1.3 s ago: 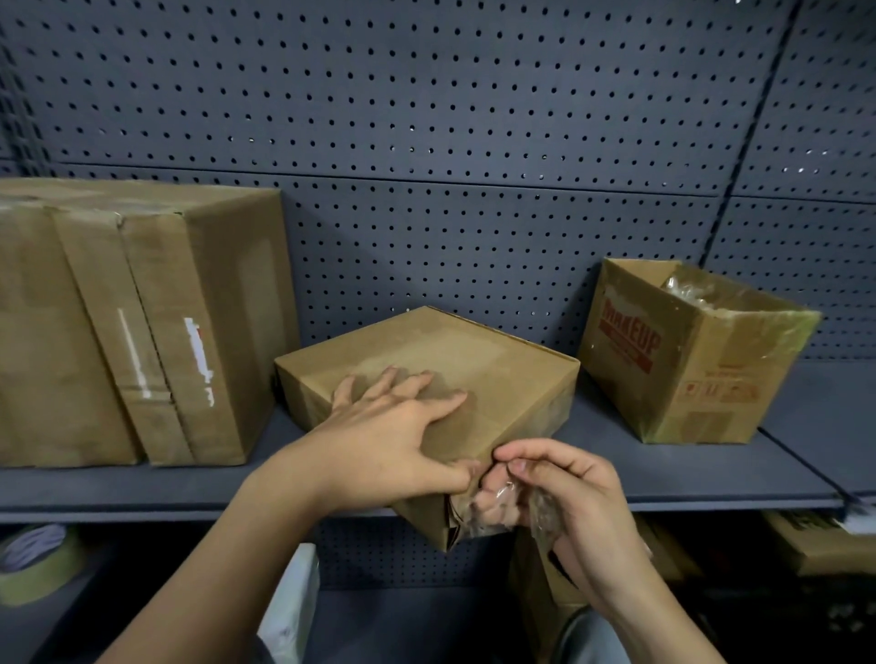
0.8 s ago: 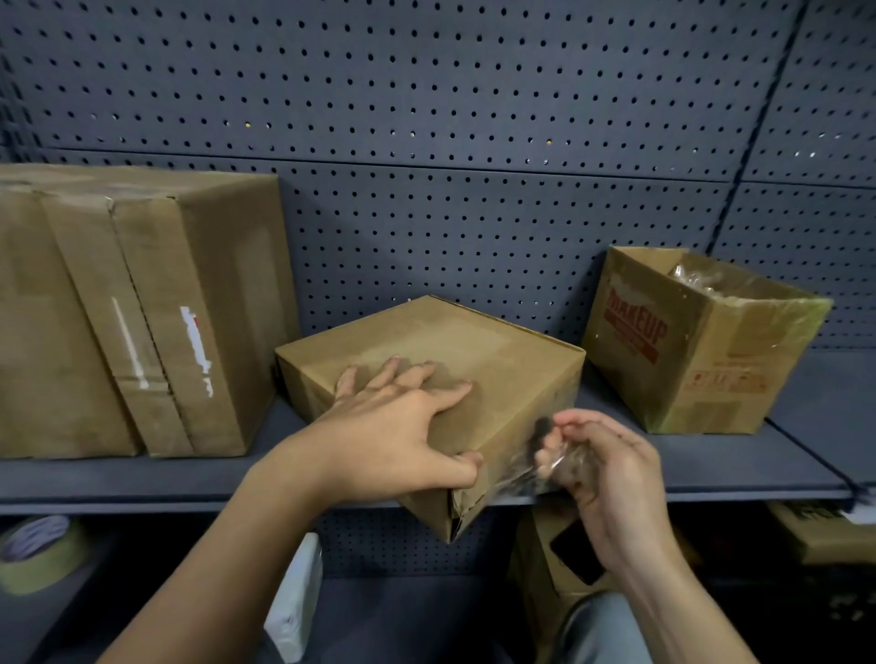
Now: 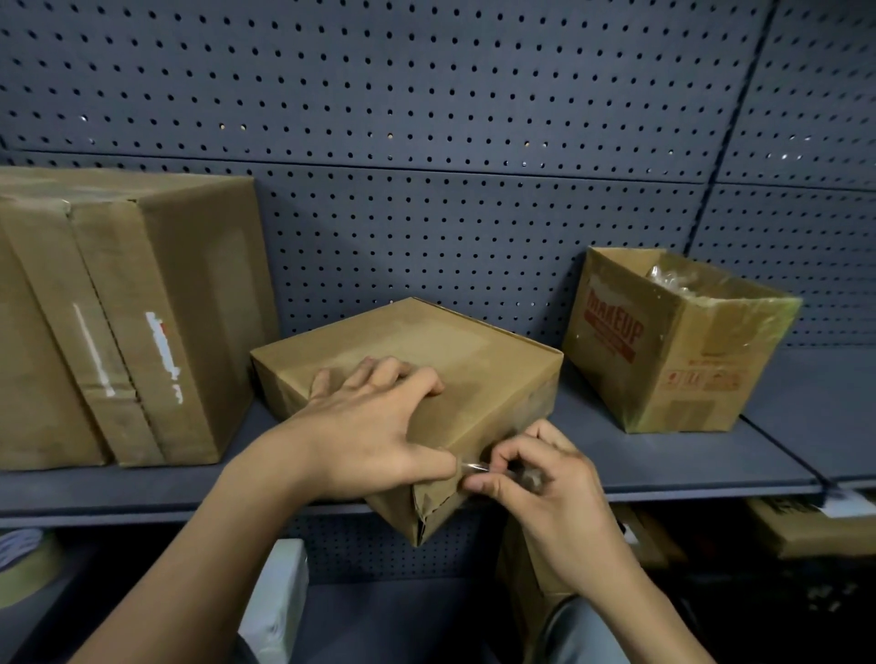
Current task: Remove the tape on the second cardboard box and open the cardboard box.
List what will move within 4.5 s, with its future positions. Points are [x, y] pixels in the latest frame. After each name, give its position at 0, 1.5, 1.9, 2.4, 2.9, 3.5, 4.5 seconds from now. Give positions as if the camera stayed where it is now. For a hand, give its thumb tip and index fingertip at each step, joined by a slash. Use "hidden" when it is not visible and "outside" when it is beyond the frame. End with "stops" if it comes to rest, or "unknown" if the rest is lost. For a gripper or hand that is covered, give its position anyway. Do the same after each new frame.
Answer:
shallow plain brown cardboard box: [411, 392] [429, 401] [427, 406] [423, 404] [423, 400] [409, 400] [394, 396]
crumpled clear packing tape: [520, 474] [548, 438] [597, 454] [598, 473] [572, 474] [597, 465] [533, 478]
left hand: [452, 461]/[454, 392] [464, 487]/[478, 367] [429, 498]/[466, 377] [416, 492]/[460, 383] [496, 474]/[489, 361] [487, 471]/[493, 353] [533, 418]/[504, 369]
right hand: [462, 478]/[492, 479] [482, 456]/[520, 428] [566, 448]/[565, 454] [575, 461]/[548, 448] [568, 436]/[536, 453] [573, 442]/[587, 471] [529, 456]/[524, 465]

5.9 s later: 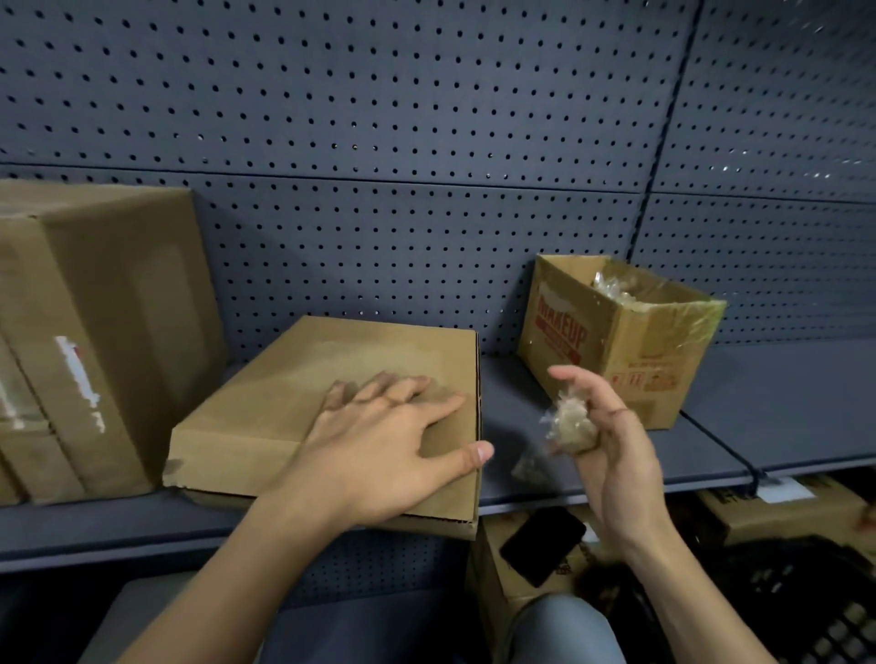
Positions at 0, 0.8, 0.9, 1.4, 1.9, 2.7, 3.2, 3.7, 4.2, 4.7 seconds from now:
shallow plain brown cardboard box: [349, 418] [381, 419] [381, 419] [381, 419] [387, 420] [387, 424] [396, 439] [399, 428] [401, 434] [407, 426]
crumpled clear packing tape: [569, 424] [611, 266] [612, 269] [608, 278] [605, 286] stops
left hand: [494, 444]/[468, 380] [528, 450]/[482, 380] [529, 449]/[482, 383] [534, 443]/[485, 380] [500, 435]/[468, 373] [361, 513]/[375, 404] [334, 495]/[316, 429] [345, 497]/[211, 376] [255, 556]/[283, 420] [309, 386]/[327, 414]
right hand: [593, 407]/[548, 375] [586, 246]/[615, 229] [587, 244]/[613, 232] [585, 271]/[605, 275] [615, 242]/[613, 259] [442, 518]/[409, 426] [490, 455]/[537, 368] [501, 478]/[530, 395] [572, 491]/[532, 419] [504, 384]/[501, 410]

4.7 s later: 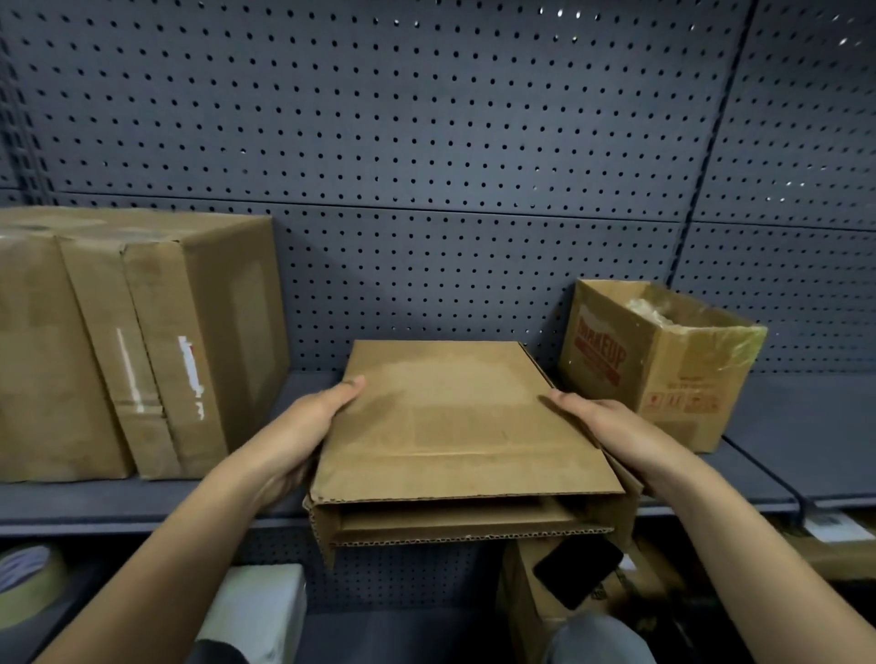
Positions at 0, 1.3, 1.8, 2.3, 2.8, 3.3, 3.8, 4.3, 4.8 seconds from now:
shallow plain brown cardboard box: [456, 431] [478, 376] [480, 408] [440, 418] [438, 417] [438, 414] [441, 413] [440, 426] [442, 423]
left hand: [374, 388]/[386, 416] [370, 436]/[329, 362] [343, 409]/[336, 360] [392, 501]/[370, 388] [380, 503]/[369, 379] [386, 456]/[376, 428] [377, 470]/[361, 406] [339, 485]/[370, 412] [347, 460]/[376, 392]
right hand: [546, 396]/[542, 422] [672, 347]/[600, 342] [643, 357]/[587, 346] [573, 423]/[549, 391] [508, 491]/[517, 409] [537, 450]/[537, 422] [507, 462]/[598, 379] [567, 486]/[551, 416] [588, 396]/[562, 386]

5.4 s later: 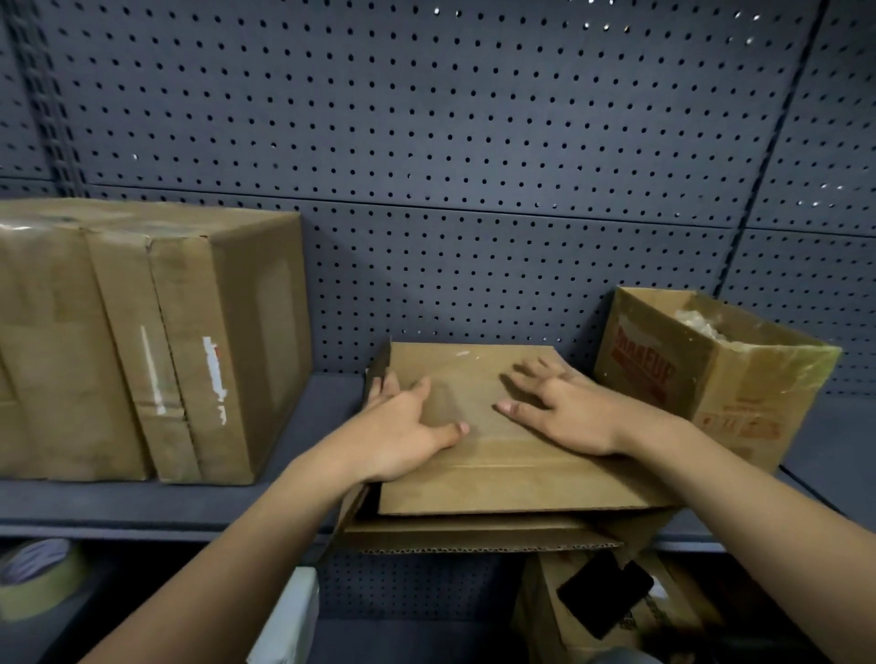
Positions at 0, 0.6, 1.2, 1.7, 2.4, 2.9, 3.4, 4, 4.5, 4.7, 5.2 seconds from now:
shallow plain brown cardboard box: [493, 445] [491, 486] [482, 493] [485, 494] [486, 495] [485, 497] [493, 497] [507, 607] outside outside outside
left hand: [469, 421]/[426, 364] [474, 503]/[453, 438] [464, 473]/[431, 420] [462, 454]/[437, 412] [463, 456]/[436, 412] [451, 462]/[431, 411] [439, 455]/[391, 417] [425, 552]/[379, 447] outside/[704, 589] outside outside
right hand: [501, 401]/[505, 361] [519, 483]/[522, 434] [505, 454]/[517, 412] [506, 453]/[515, 414] [505, 454]/[515, 416] [524, 445]/[531, 420] [550, 447]/[576, 439] [580, 517]/[626, 459] outside outside outside

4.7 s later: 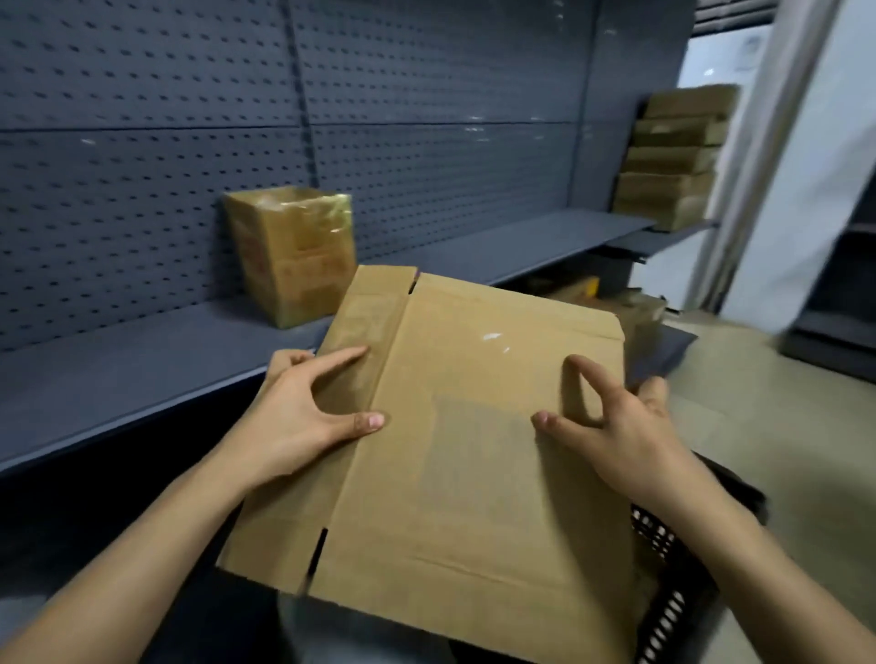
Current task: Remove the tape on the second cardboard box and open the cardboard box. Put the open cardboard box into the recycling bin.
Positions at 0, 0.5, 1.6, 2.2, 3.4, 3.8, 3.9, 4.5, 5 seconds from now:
shallow plain brown cardboard box: [452, 456] [567, 466] [538, 532] [539, 550] [534, 535] [534, 535] [534, 535] hidden hidden
left hand: [388, 418]/[369, 343] [522, 432]/[524, 376] [514, 508]/[516, 454] [508, 525]/[521, 481] [504, 492]/[507, 479] [485, 380]/[482, 377] [463, 360]/[457, 356] [70, 293]/[81, 274] outside
right hand: [535, 412]/[569, 350] [629, 481]/[673, 447] [600, 559]/[635, 549] [590, 578]/[623, 568] [574, 528]/[586, 529] [507, 377]/[515, 387] [481, 347]/[490, 353] [172, 268]/[192, 247] outside

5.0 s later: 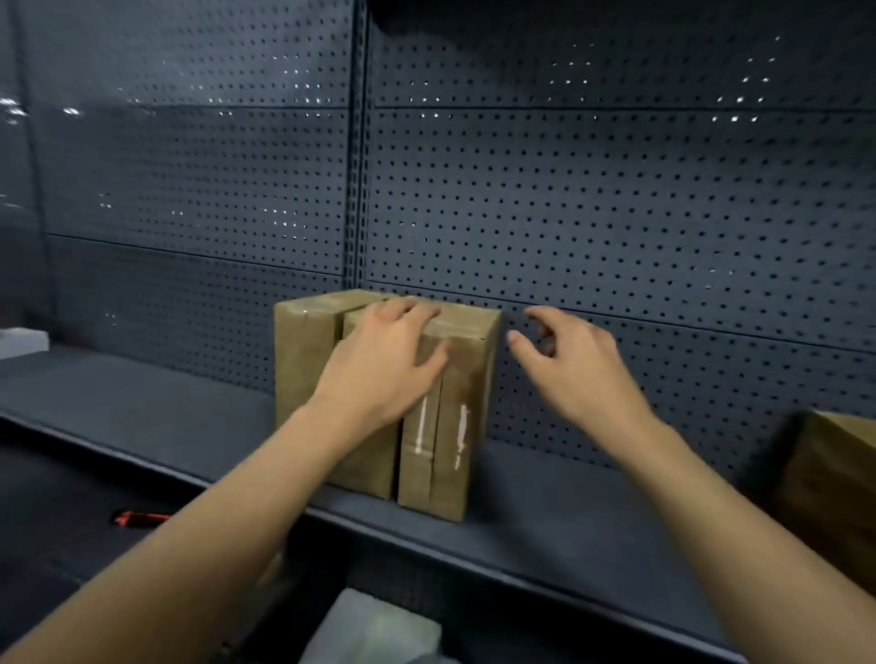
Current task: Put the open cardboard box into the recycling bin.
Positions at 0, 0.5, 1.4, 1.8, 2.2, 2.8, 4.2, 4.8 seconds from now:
taped cardboard box with white label scraps: [449, 408] [450, 410] [513, 426] [534, 439] [609, 483] [601, 492] [579, 504] [588, 502]
left hand: [447, 340]/[437, 305] [429, 372]/[416, 314] [457, 439]/[418, 424] [467, 445]/[439, 437] [541, 480]/[515, 447] [534, 460]/[512, 438] [604, 501]/[522, 471] [538, 468]/[537, 462]
right hand: [510, 328]/[526, 303] [465, 346]/[460, 315] [593, 374]/[588, 380] [612, 392]/[625, 421] [726, 491]/[735, 536] [761, 505]/[735, 532] [682, 450]/[684, 463] [729, 533]/[716, 507]

